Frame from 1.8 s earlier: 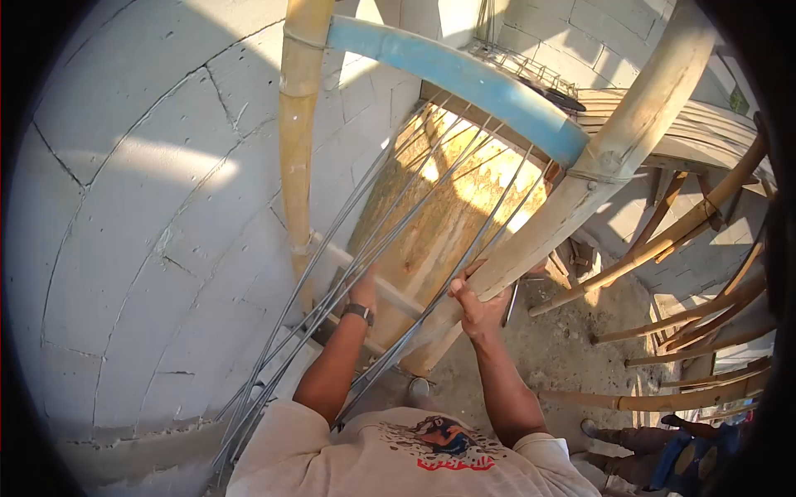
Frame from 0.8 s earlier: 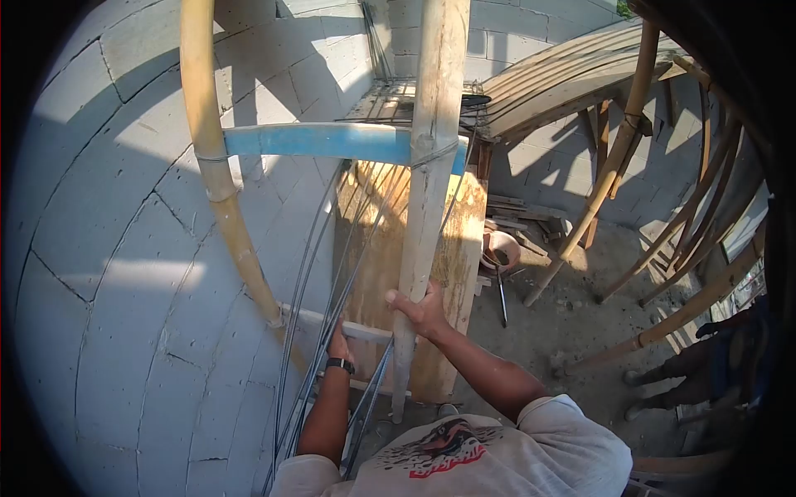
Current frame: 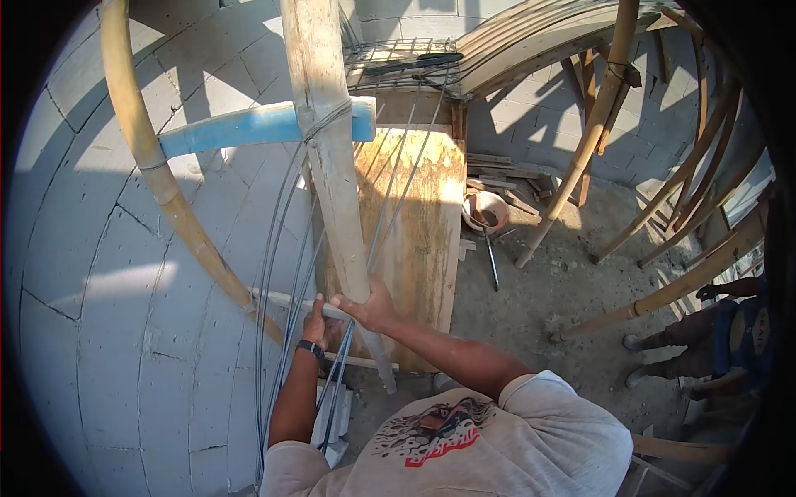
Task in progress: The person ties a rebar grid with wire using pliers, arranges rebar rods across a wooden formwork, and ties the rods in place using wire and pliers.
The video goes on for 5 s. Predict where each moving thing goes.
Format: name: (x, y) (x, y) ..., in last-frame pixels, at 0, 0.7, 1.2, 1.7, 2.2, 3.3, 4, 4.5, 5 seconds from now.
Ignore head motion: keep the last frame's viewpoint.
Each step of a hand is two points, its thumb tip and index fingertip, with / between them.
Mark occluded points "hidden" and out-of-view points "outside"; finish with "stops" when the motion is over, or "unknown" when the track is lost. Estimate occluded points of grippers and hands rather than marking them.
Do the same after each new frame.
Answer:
long steel rebar rod: (269, 255) (269, 255) (269, 255) (269, 255) (269, 255) (269, 255) (269, 255) (269, 255) (279, 188)
left hand: (318, 296)/(330, 301) (306, 320)/(312, 331) (442, 182)/(431, 181) (353, 161)/(346, 172) (331, 161)/(327, 173) (338, 155)/(327, 163) (345, 160)/(332, 178) (344, 160)/(306, 170) (343, 159)/(305, 170)
right hand: (333, 302)/(341, 276) (425, 284)/(421, 261) (499, 175)/(500, 176) (441, 102)/(444, 106) (373, 124)/(372, 126) (337, 124)/(333, 124) (323, 137)/(323, 137) (328, 137)/(319, 137) (298, 149)/(293, 149)

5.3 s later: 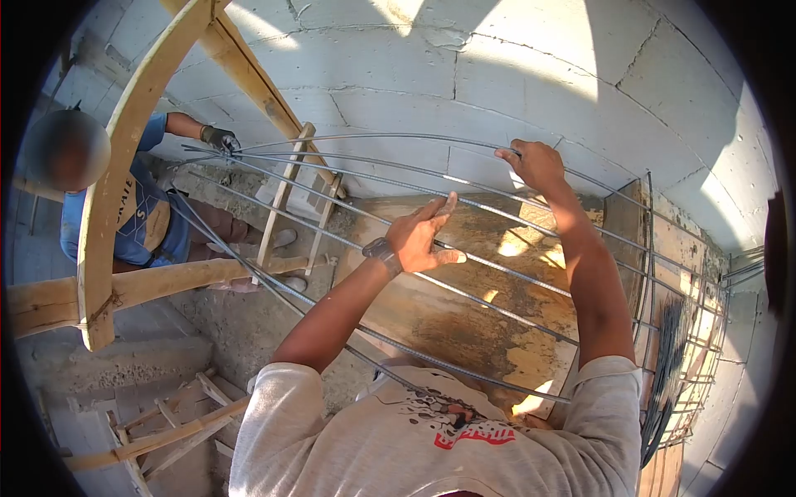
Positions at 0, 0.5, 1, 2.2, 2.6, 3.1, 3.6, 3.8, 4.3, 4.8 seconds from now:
long steel rebar rod: (423, 137) (441, 144) (430, 141) (380, 140) (387, 155) (416, 159) (341, 141) (308, 141) (258, 140) (520, 139)
left hand: (462, 262)/(451, 193) (465, 265)/(458, 194) (462, 262)/(449, 193) (311, 125)/(316, 132) (318, 136)/(322, 131) (292, 123)/(298, 123) (284, 130)/(273, 131) (254, 130)/(252, 134) (301, 124)/(281, 127) (415, 161)/(393, 168)
right hand: (495, 157)/(511, 154) (505, 160)/(517, 159) (513, 161)/(530, 164) (437, 153)/(455, 160) (451, 169)/(463, 150) (512, 179)/(527, 193) (386, 152)/(396, 141) (420, 156)/(432, 153) (518, 164)/(525, 161) (554, 171)/(560, 172)

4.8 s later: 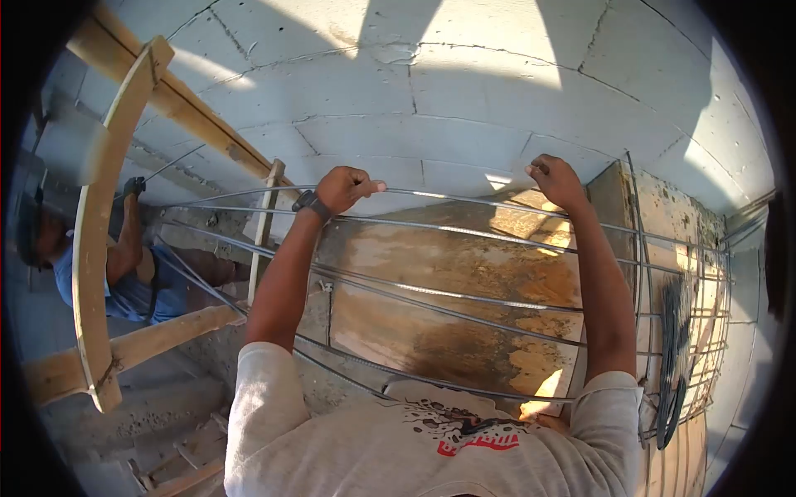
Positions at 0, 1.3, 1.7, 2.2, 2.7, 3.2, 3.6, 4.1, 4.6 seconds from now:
long steel rebar rod: (174, 162) (174, 162) (174, 162) (174, 162) (174, 162) (433, 143) (436, 148) (513, 153) (561, 173)
left hand: (383, 185)/(363, 196) (388, 167)/(358, 171) (425, 224)/(412, 203) (427, 221)/(406, 196) (406, 164)/(395, 148) (406, 140)/(389, 150) (404, 144)/(388, 153) (497, 149)/(487, 145) (534, 165)/(527, 155)
right hand: (527, 170)/(534, 170) (506, 191)/(519, 191) (506, 195)/(521, 189) (512, 196)/(526, 189) (512, 195)/(526, 187) (513, 195)/(526, 188) (512, 195)/(524, 189) (542, 175)/(550, 169) (592, 182)/(601, 181)

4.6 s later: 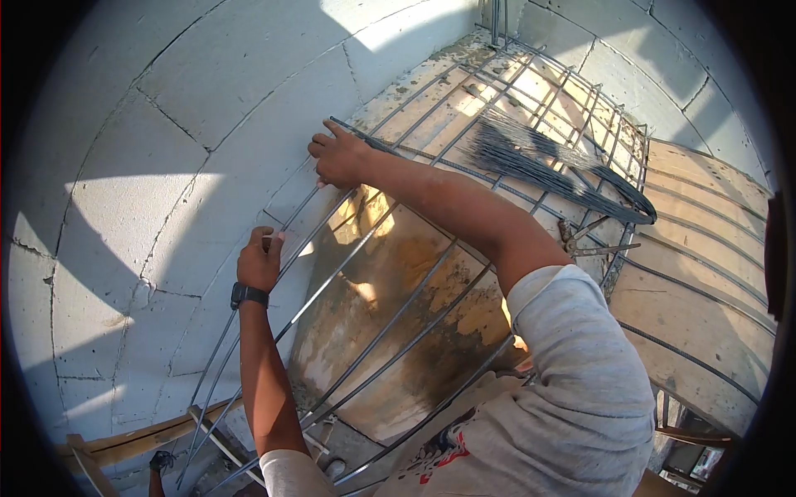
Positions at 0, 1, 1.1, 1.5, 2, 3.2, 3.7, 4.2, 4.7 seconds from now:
long steel rebar rod: (286, 226) (317, 186) (325, 183) (325, 179) (325, 174) (268, 214) (273, 207) (277, 207) (288, 197)
left hand: (277, 239)/(269, 236) (319, 186)/(315, 191) (327, 180)/(322, 187) (324, 178)/(318, 185) (320, 174)/(315, 181) (316, 165)/(306, 172) (331, 162)/(308, 168) (338, 154)/(317, 167) (337, 153)/(316, 161)
right hand: (323, 186)/(331, 172) (374, 112)/(394, 101) (376, 111)/(397, 98) (373, 119)/(389, 110) (365, 121)/(386, 111) (355, 139)/(363, 120) (356, 137)/(361, 119) (356, 139)/(362, 121) (629, 158)/(630, 157)

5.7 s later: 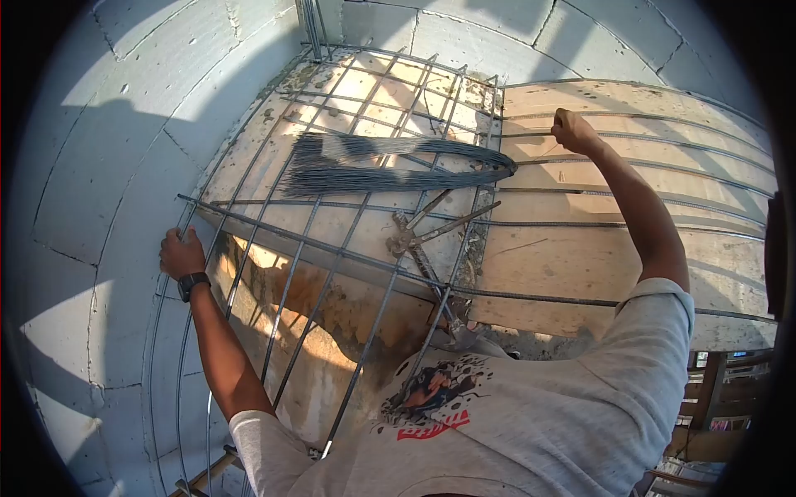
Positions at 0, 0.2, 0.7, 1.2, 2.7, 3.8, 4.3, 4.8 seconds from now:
long steel rebar rod: (168, 267) (166, 275) (164, 281) (172, 261) (167, 312) stops
thin piece of tie wire: hidden hidden hidden hidden (428, 103) (421, 111) (440, 122) (406, 124)
left hand: (191, 229)/(177, 231) (192, 229)/(177, 231) (191, 229)/(177, 230) (211, 202)/(195, 195) (420, 189)/(391, 138) unknown
right hand: (555, 133)/(558, 130) (532, 150)/(535, 150) (513, 158)/(516, 160) (551, 140)/(550, 140) (439, 117)/(443, 116) (433, 125)/(444, 117) (445, 110)/(447, 105) (434, 113)/(436, 113)

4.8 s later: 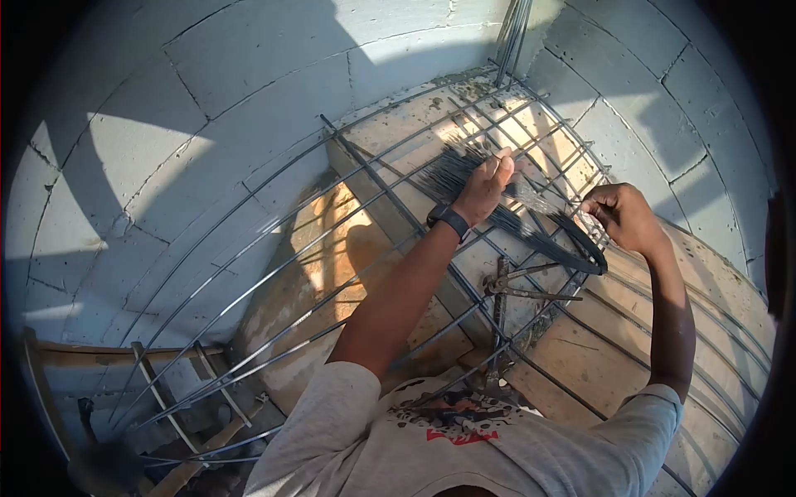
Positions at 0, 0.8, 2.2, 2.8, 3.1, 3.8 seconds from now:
thin piece of tie wire: (566, 199) (373, 195) (399, 218) (396, 203) (393, 202) (339, 142)
left hand: (515, 172)/(508, 157) (347, 166)/(355, 173) (390, 227)/(389, 230) (358, 196)/(378, 207) (360, 202)/(374, 202) (325, 137)/(315, 141)
right hand: (592, 205)/(592, 206) (389, 200)/(390, 195) (414, 220)/(418, 217) (423, 206)/(415, 203) (417, 202)/(413, 201) (347, 140)/(355, 143)

